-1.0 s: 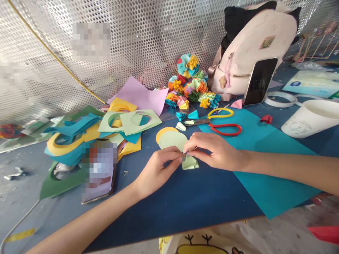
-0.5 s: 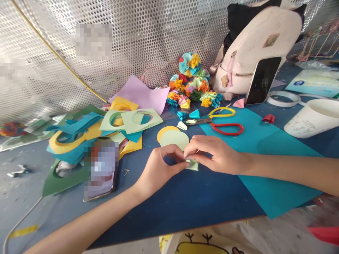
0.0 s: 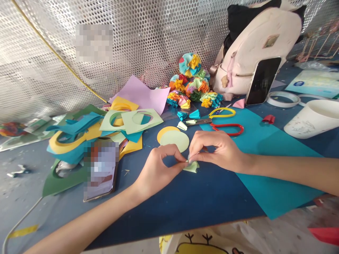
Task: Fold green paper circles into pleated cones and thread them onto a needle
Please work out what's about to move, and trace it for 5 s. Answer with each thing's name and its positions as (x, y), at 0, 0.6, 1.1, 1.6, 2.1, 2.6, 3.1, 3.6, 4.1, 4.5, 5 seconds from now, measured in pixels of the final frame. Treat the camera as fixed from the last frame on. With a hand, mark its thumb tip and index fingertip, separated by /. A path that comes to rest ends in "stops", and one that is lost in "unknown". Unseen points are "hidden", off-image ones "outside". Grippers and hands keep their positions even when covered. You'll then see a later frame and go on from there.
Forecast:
pleated light green paper cone: (192, 167) (193, 166) (189, 168) (191, 172) (194, 173) (194, 172) (196, 172) (190, 168) (188, 165) stops
left hand: (185, 162)/(183, 166) (188, 162)/(188, 163) (186, 158)/(193, 163) (188, 163)/(189, 171) (189, 165)/(188, 165) (188, 163)/(190, 165) (190, 164)/(188, 168) (186, 161)/(181, 166) (183, 159)/(181, 158) (182, 160)/(186, 163) (185, 161)/(185, 163)

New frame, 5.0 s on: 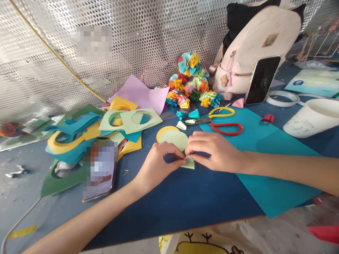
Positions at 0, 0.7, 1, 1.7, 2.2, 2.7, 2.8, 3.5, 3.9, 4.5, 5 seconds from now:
pleated light green paper cone: (189, 163) (188, 161) (187, 162) (188, 162) (184, 158) (189, 152) (190, 152) (184, 119) (186, 122) stops
thin metal needle: (192, 153) (192, 152) (192, 153) (206, 153) (216, 153) (220, 152) (219, 153) (221, 154) (220, 152) (218, 154) (217, 156)
left hand: (184, 161)/(184, 163) (183, 159)/(185, 161) (181, 160)/(183, 163) (182, 159)/(182, 163) (180, 159)/(182, 156) (188, 148)/(198, 140) (188, 147)/(200, 141) (187, 117)/(189, 112) (190, 121)/(189, 115) (182, 138)/(187, 129) (179, 146)/(187, 135)
right hand: (187, 155)/(189, 158) (191, 154)/(192, 159) (187, 158)/(191, 159) (193, 155)/(200, 155) (219, 151)/(222, 154) (222, 153)/(225, 156) (222, 153)/(225, 157) (222, 155)/(226, 158) (223, 151)/(221, 155) stops

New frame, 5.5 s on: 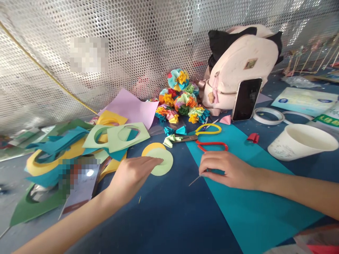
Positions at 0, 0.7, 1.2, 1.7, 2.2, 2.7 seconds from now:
thin metal needle: (195, 180) hidden hidden hidden (197, 149) (197, 149)
light green paper circle: (159, 162) (159, 158) (162, 152) (177, 168) (180, 192) (178, 197)
left hand: (151, 164)/(163, 163) (156, 159)/(159, 150) (149, 169)/(156, 149) (149, 173)/(155, 153) (172, 213)/(177, 208) (167, 221)/(173, 217)
right hand: (203, 173)/(203, 177) (167, 163)/(163, 148) (157, 155)/(162, 146) (178, 157)/(173, 153) (179, 182)/(172, 174) (177, 183)/(172, 179)

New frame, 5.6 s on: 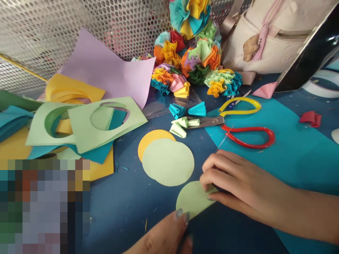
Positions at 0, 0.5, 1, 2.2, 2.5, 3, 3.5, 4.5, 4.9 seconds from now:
light green paper circle: (194, 198) (200, 198) (210, 197) (195, 210) (194, 207) (189, 196) (189, 193) (189, 193) (197, 193)
right hand: (208, 188)/(210, 191) (213, 191)/(211, 189) (222, 182)/(212, 184) (219, 233)/(218, 218) (214, 232)/(211, 214) (203, 200)/(213, 201) (201, 195)/(208, 197) (203, 194)/(208, 196) (210, 191)/(211, 194)

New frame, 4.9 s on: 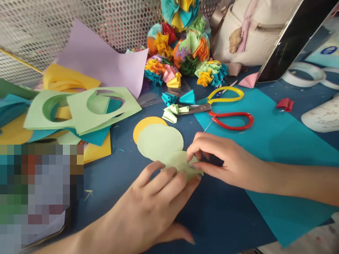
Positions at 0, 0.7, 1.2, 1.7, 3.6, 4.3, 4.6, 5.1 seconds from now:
light green paper circle: (183, 166) (176, 190) (180, 200) (188, 194) (183, 190) (184, 200) (178, 200) (174, 200)
left hand: (197, 239)/(197, 179) (172, 174)/(178, 155) (175, 188)/(191, 183) (186, 214)/(196, 189) (160, 231)/(173, 204) (187, 219)/(192, 179) (172, 219)/(181, 189) (163, 191)/(171, 191)
right hand: (193, 162)/(193, 163) (196, 185)/(195, 191) (203, 199)/(197, 190) (207, 190)/(204, 188) (208, 209)/(201, 197) (208, 206)/(199, 200) (202, 205)/(198, 200) (173, 196)/(183, 190)

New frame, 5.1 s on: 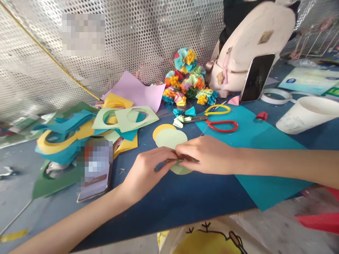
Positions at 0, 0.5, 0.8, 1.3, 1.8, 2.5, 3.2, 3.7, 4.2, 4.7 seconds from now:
light green paper circle: (181, 167) (190, 163) (194, 160) (191, 164) (191, 168) (192, 166) (194, 166) (193, 165) (192, 165) (193, 170)
left hand: (174, 160)/(178, 161) (173, 159)/(180, 152) (179, 174)/(185, 166) (178, 172)/(182, 171) (182, 181)/(185, 178) (180, 178)/(187, 176) (181, 180)/(187, 177) (179, 179)/(188, 173) (179, 179)/(188, 179) (181, 176)/(188, 173)
right hand: (180, 164)/(186, 162) (195, 158)/(186, 149) (199, 154)/(187, 149) (197, 159)/(182, 159) (197, 163)/(181, 162) (222, 205)/(197, 165) (199, 186)/(184, 156) (226, 199)/(204, 165) (198, 177)/(198, 161) (198, 164)/(203, 168)

